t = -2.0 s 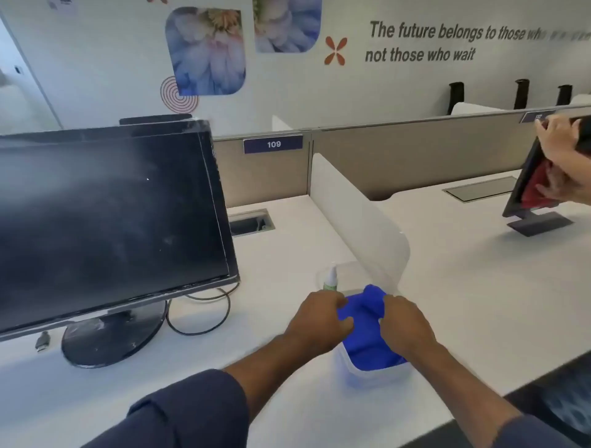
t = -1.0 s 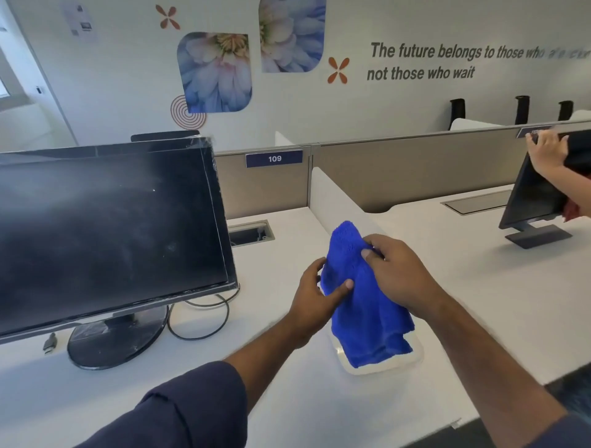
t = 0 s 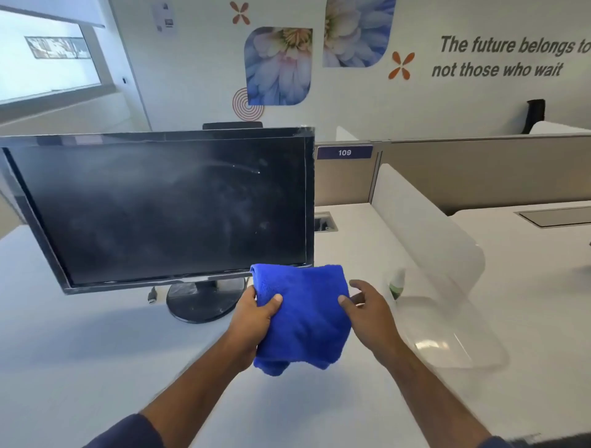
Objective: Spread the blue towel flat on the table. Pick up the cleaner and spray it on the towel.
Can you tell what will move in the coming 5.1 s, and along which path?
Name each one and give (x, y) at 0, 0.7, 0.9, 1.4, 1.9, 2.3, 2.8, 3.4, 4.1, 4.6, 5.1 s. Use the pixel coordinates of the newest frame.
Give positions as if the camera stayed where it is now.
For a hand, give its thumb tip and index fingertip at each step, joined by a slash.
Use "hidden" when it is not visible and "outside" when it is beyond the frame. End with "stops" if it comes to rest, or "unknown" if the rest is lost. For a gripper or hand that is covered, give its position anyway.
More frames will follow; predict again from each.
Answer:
blue microfiber towel: (301, 316) (266, 352) (260, 351) (260, 346) (273, 361) (276, 363) (281, 366) (281, 371) stops
small white spray bottle with green label: (397, 285) (397, 285) (397, 285) (397, 285) (397, 285) (397, 285) (397, 285) (397, 285) (397, 285) (400, 281) (338, 300)
small clear bottle cap: (401, 272) (401, 272) (401, 272) (401, 272) (401, 272) (401, 272) (401, 272) (401, 272) hidden hidden (356, 276)
left hand: (280, 292)/(275, 285) (259, 334)/(275, 309) (263, 313)/(259, 303) (242, 308)/(254, 308) (185, 334)/(193, 339) (213, 348)/(203, 325) (246, 371)/(232, 336) (252, 360)/(233, 332) (290, 337)/(276, 316) (301, 337)/(289, 314) (333, 325)/(320, 295)
right hand: (343, 295)/(346, 284) (267, 301)/(260, 302) (274, 301)/(254, 312) (273, 305)/(258, 307) (357, 310)/(347, 309) (335, 334)/(341, 320) (315, 365)/(330, 330) (327, 341)/(336, 322) (393, 272)/(398, 265) (402, 260)/(409, 258) (348, 273)/(355, 275)

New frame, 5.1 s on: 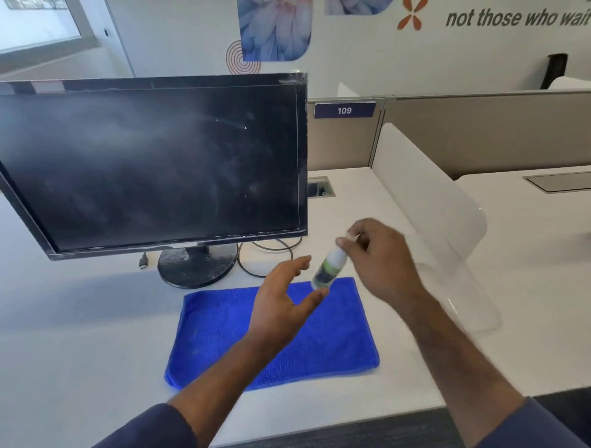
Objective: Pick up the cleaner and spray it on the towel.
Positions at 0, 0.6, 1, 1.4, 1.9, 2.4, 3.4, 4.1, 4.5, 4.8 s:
small white spray bottle with green label: (331, 265) (270, 309) (268, 308) (272, 318) (271, 304) (275, 302) (268, 299) (267, 308) (266, 308) (271, 312)
small clear bottle cap: (349, 240) (281, 290) (278, 287) (310, 259) (334, 264) (338, 253) hidden (324, 258) stops
left hand: (323, 290)/(311, 260) (273, 316)/(276, 299) (270, 313)/(275, 300) (273, 319)/(276, 304) (275, 304)/(273, 286) (278, 302)/(275, 285) (274, 299)/(268, 282) (269, 324)/(265, 292) (262, 329)/(267, 310) (267, 332)/(277, 318)
right hand: (341, 237)/(348, 239) (273, 280)/(282, 291) (274, 283)/(273, 289) (303, 254)/(304, 256) (328, 262)/(332, 260) (333, 255)/(335, 248) (300, 262)/(293, 246) (274, 291)/(274, 272) (250, 314)/(267, 266) (251, 316)/(270, 266)

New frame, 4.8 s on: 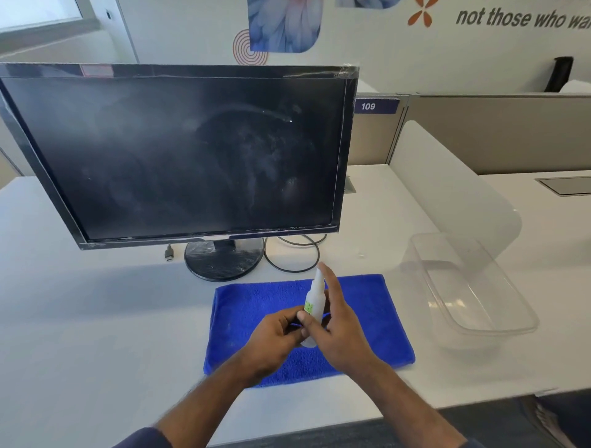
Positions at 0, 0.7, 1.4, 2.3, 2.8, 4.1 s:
small white spray bottle with green label: (314, 308) (371, 300) (374, 311) (382, 302) (380, 296) (380, 314)
left hand: (311, 327)/(320, 313) (277, 320)/(269, 300) (275, 333)/(257, 302) (263, 326)/(252, 298) (253, 330)/(238, 300) (253, 330)/(234, 299)
right hand: (298, 311)/(319, 262) (359, 304)/(365, 268) (367, 319)/(366, 280) (375, 307)/(382, 272) (372, 300)/(378, 265) (374, 322)/(370, 287)

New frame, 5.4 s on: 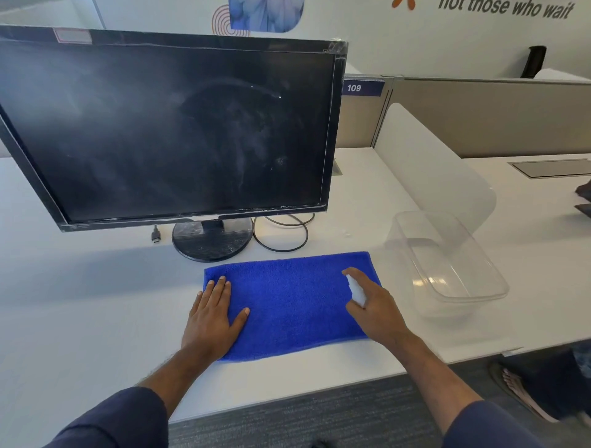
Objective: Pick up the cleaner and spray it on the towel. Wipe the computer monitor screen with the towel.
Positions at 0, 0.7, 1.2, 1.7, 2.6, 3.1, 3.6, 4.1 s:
small white spray bottle with green label: (357, 293) (385, 311) (383, 271) (374, 225) (367, 220) stops
left hand: (245, 306)/(225, 279) (245, 306)/(224, 279) (245, 306)/(225, 278) (245, 305)/(225, 278) (246, 304)/(226, 278) (246, 304)/(226, 277) (250, 302)/(231, 278) (293, 265)/(285, 243)
right hand: (349, 300)/(345, 270) (375, 318)/(373, 288) (369, 269)/(375, 268) (365, 223)/(374, 213) (361, 223)/(371, 213) (354, 243)/(373, 227) (328, 284)/(328, 277) (321, 309)/(324, 307)

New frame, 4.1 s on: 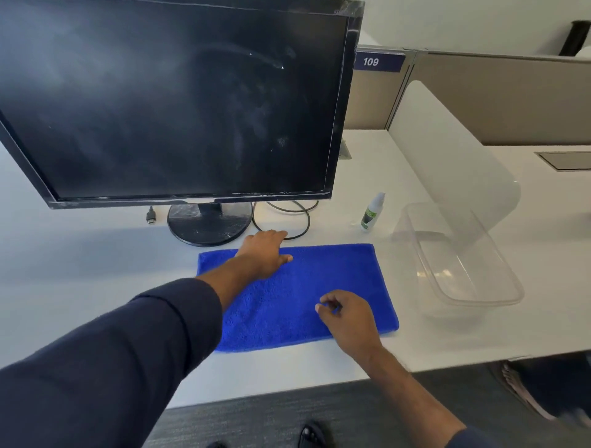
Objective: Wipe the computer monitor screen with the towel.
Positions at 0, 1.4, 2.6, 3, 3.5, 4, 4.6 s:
blue microfiber towel: (294, 296) (258, 267) (278, 249) (282, 297) (294, 285) (303, 273) (315, 206)
left hand: (291, 255)/(285, 231) (240, 215)/(256, 227) (231, 258)/(217, 238) (252, 350)/(252, 339) (275, 330)/(267, 319) (308, 322)/(302, 311) (191, 234)/(197, 227)
right hand: (317, 303)/(321, 302) (284, 265)/(282, 247) (330, 245)/(339, 234) (340, 317)/(332, 308) (330, 286)/(328, 270) (343, 256)/(299, 255) (347, 186)/(327, 174)

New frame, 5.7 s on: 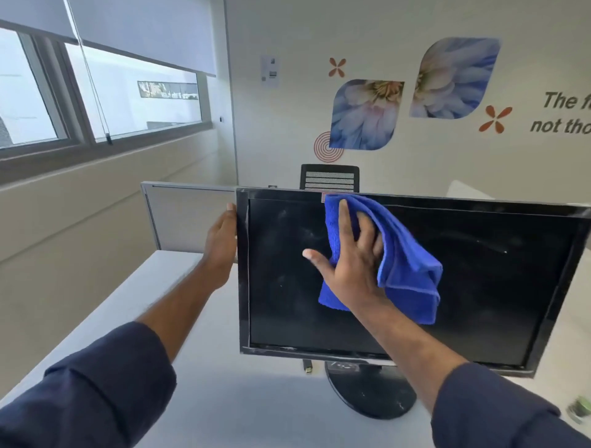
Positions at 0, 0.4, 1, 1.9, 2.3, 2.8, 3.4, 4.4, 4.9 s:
blue microfiber towel: (382, 259) (387, 248) (360, 254) (325, 245) (316, 275) (301, 283) (298, 258) (313, 346) (330, 351)
left hand: (229, 204)/(252, 212) (234, 208)/(264, 220) (234, 209)/(266, 218) (234, 204)/(267, 222) (236, 202)/(260, 229) (232, 207)/(265, 223) (234, 207)/(265, 222) (232, 214)/(261, 232) (233, 214)/(263, 225)
right hand: (312, 244)/(345, 205) (335, 240)/(341, 211) (317, 250)/(311, 221) (274, 260)/(270, 210) (271, 270)/(272, 233) (260, 272)/(260, 241) (256, 251)/(258, 216) (290, 357)/(258, 335) (314, 360)/(279, 337)

